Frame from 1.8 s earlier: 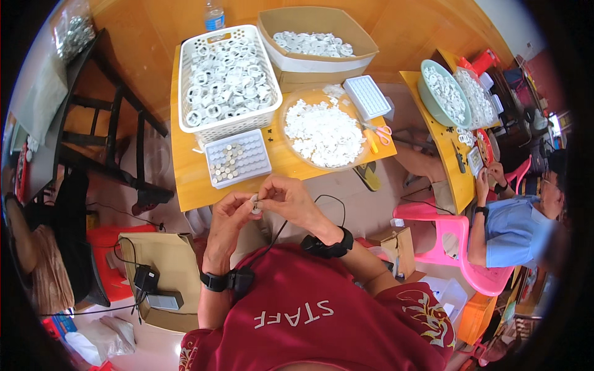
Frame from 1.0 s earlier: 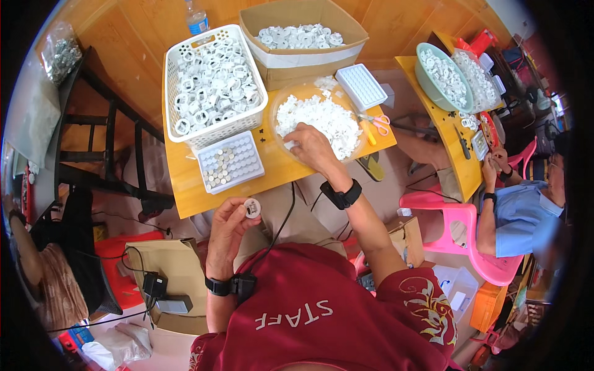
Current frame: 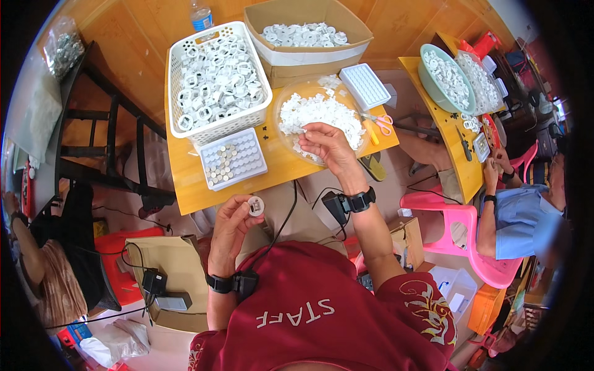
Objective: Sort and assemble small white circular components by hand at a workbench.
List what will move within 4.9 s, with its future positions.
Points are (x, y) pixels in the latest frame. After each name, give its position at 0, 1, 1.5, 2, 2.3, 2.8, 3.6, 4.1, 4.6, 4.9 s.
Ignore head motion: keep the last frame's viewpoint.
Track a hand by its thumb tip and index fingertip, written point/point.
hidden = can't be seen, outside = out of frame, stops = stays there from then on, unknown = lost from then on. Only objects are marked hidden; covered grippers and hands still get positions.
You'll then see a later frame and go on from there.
small white plastic cover: (303, 132) (257, 211) (257, 217) (257, 209) hidden hidden hidden hidden hidden hidden
right hand: (310, 132)/(305, 129) (265, 211)/(258, 204) (264, 215)/(258, 209) (264, 208)/(261, 200) (265, 203)/(267, 199) (264, 203)/(265, 201) (266, 198)/(266, 195) (271, 203)/(268, 196) (271, 201)/(269, 194) (263, 205)/(260, 199)

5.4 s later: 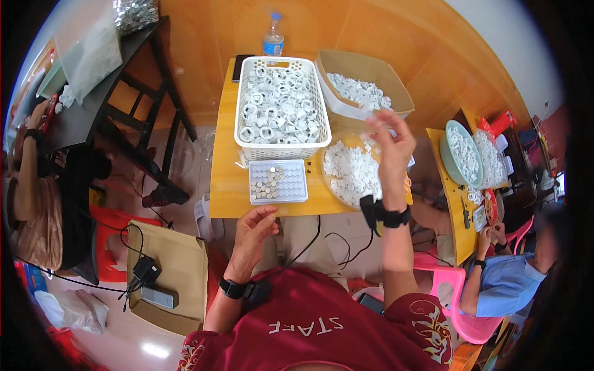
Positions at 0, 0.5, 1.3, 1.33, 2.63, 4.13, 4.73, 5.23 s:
round white plastic housing: hidden hidden (314, 105) (316, 107) (283, 216) (265, 218) (270, 218) (270, 220)
silver button cell battery: hidden hidden hidden hidden hidden (281, 170) (273, 215) hidden
left hand: (272, 217)/(274, 209) (254, 243)/(293, 222) (346, 319)/(406, 288) (337, 323)/(400, 294) (274, 211)/(283, 205) (255, 215)/(266, 209) (260, 215)/(268, 207) (263, 217)/(270, 209)
right hand: (377, 124)/(378, 115) (316, 113)/(304, 109) (320, 106)/(318, 100) (319, 109)/(317, 103) (335, 186)/(335, 181) (284, 169)/(284, 166) (281, 216)/(279, 211) (277, 225)/(275, 216)

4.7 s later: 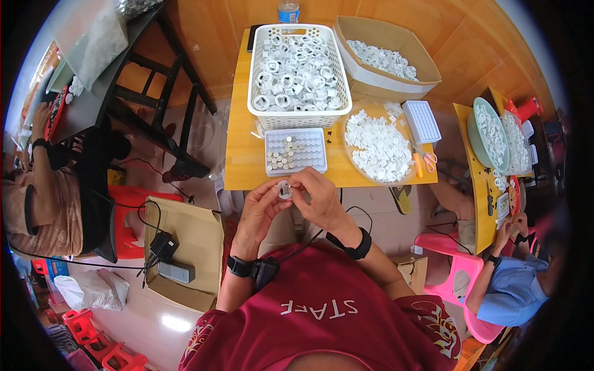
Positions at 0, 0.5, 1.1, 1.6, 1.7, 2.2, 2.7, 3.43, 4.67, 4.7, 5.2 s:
round white plastic housing: (285, 190) (285, 192) (286, 191) (284, 190) (284, 190) (286, 190) (287, 190) (289, 191) (298, 192) (298, 192) (293, 192)
silver button cell battery: hidden hidden hidden hidden (298, 156) (287, 189) (288, 191) hidden hidden hidden hidden
left hand: (274, 187)/(284, 179) (278, 190)/(285, 181) (275, 189)/(284, 181) (273, 187)/(281, 180) (274, 187)/(282, 180) (278, 186)/(285, 179) (280, 187)/(285, 182) (278, 187)/(285, 181) (290, 190)/(296, 183) (291, 190)/(296, 183) (283, 188)/(291, 182)
right hand: (297, 189)/(294, 183) (293, 197)/(289, 189) (309, 150)/(308, 146) (303, 152)/(303, 150) (302, 162)/(302, 158) (296, 190)/(293, 185) (298, 189)/(295, 185) (293, 192)/(292, 189) (303, 192)/(305, 183) (302, 192)/(304, 183) (333, 174)/(333, 170)

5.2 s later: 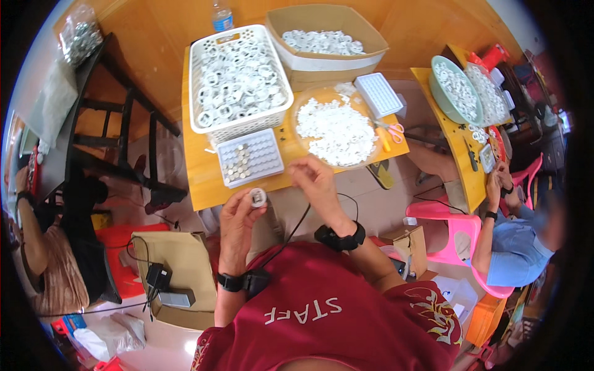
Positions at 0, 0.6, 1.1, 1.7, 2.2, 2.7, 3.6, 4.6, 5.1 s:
small white plastic cover: hidden hidden hidden (318, 143) (305, 162) (267, 206) (265, 206) (275, 195) hidden
right hand: (293, 170)/(292, 167) (327, 146)/(322, 138) (328, 148)/(325, 143) (324, 142)/(319, 138) (307, 163)/(303, 156) (274, 204)/(267, 199) (270, 204)/(269, 199) (284, 192)/(286, 186) (368, 88)/(367, 84)

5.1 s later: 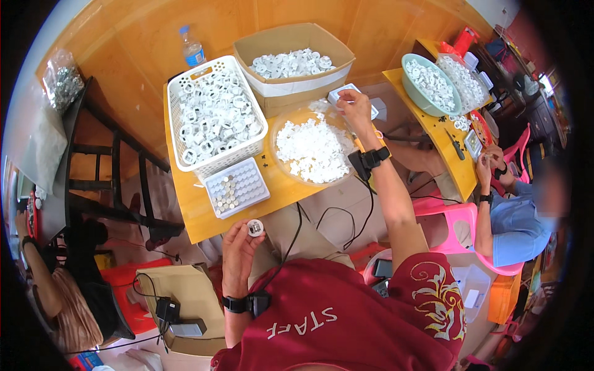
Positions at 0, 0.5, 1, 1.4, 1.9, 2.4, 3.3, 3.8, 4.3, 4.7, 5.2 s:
small white plastic cover: hidden hidden hidden hidden hidden hidden (317, 149) (314, 150) (285, 191) (256, 231) (256, 235)
right hand: (340, 101)/(338, 97) (321, 149)/(319, 144) (319, 116)/(316, 116) (315, 116)/(317, 119) (341, 98)/(338, 96) (341, 106)/(340, 105) (317, 150)/(315, 147) (317, 152)/(314, 147) (290, 189)/(287, 184) (262, 229)/(259, 224) (262, 230)/(258, 227)

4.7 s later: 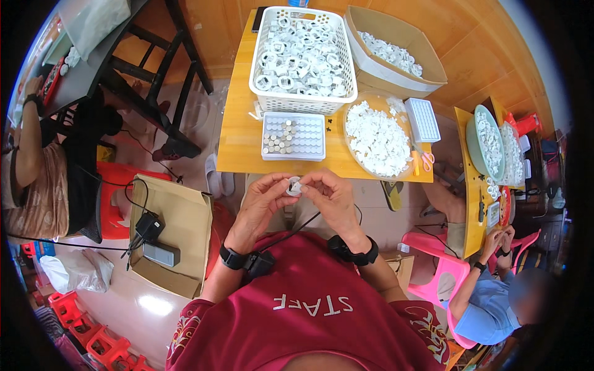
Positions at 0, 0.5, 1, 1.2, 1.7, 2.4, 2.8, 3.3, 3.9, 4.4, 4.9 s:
left hand: (284, 180)/(292, 176) (286, 182)/(294, 177) (286, 180)/(295, 177) (288, 181)/(297, 178) (293, 183)/(300, 179) (297, 185)/(298, 180) (292, 182)/(294, 177) (297, 188)/(295, 170) stops
right hand: (304, 188)/(303, 181) (303, 189)/(301, 184) (303, 187)/(303, 181) (304, 189)/(303, 184) (308, 190)/(309, 186) (303, 187)/(305, 186) (299, 184)/(302, 181) (303, 181)/(305, 174) (299, 182)/(302, 167) (298, 182)/(300, 172) (298, 184)/(301, 175)

